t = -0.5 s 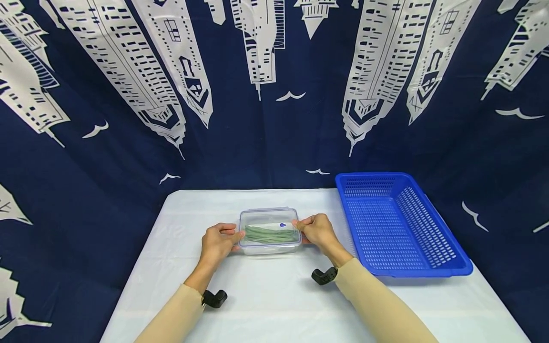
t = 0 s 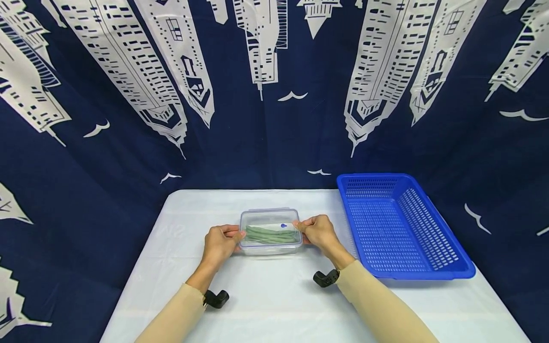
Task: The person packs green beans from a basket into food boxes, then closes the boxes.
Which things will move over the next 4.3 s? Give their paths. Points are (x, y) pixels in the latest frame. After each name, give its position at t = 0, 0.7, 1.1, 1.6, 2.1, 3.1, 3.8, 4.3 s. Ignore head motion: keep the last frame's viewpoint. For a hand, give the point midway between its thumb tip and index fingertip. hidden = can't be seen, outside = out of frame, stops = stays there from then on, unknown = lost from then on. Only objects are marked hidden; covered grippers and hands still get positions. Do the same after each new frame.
left hand: (249, 230) (255, 228) (275, 239) stops
right hand: (302, 226) (300, 214) (275, 216) (274, 215) (275, 216) (274, 215) (269, 215) (269, 216)

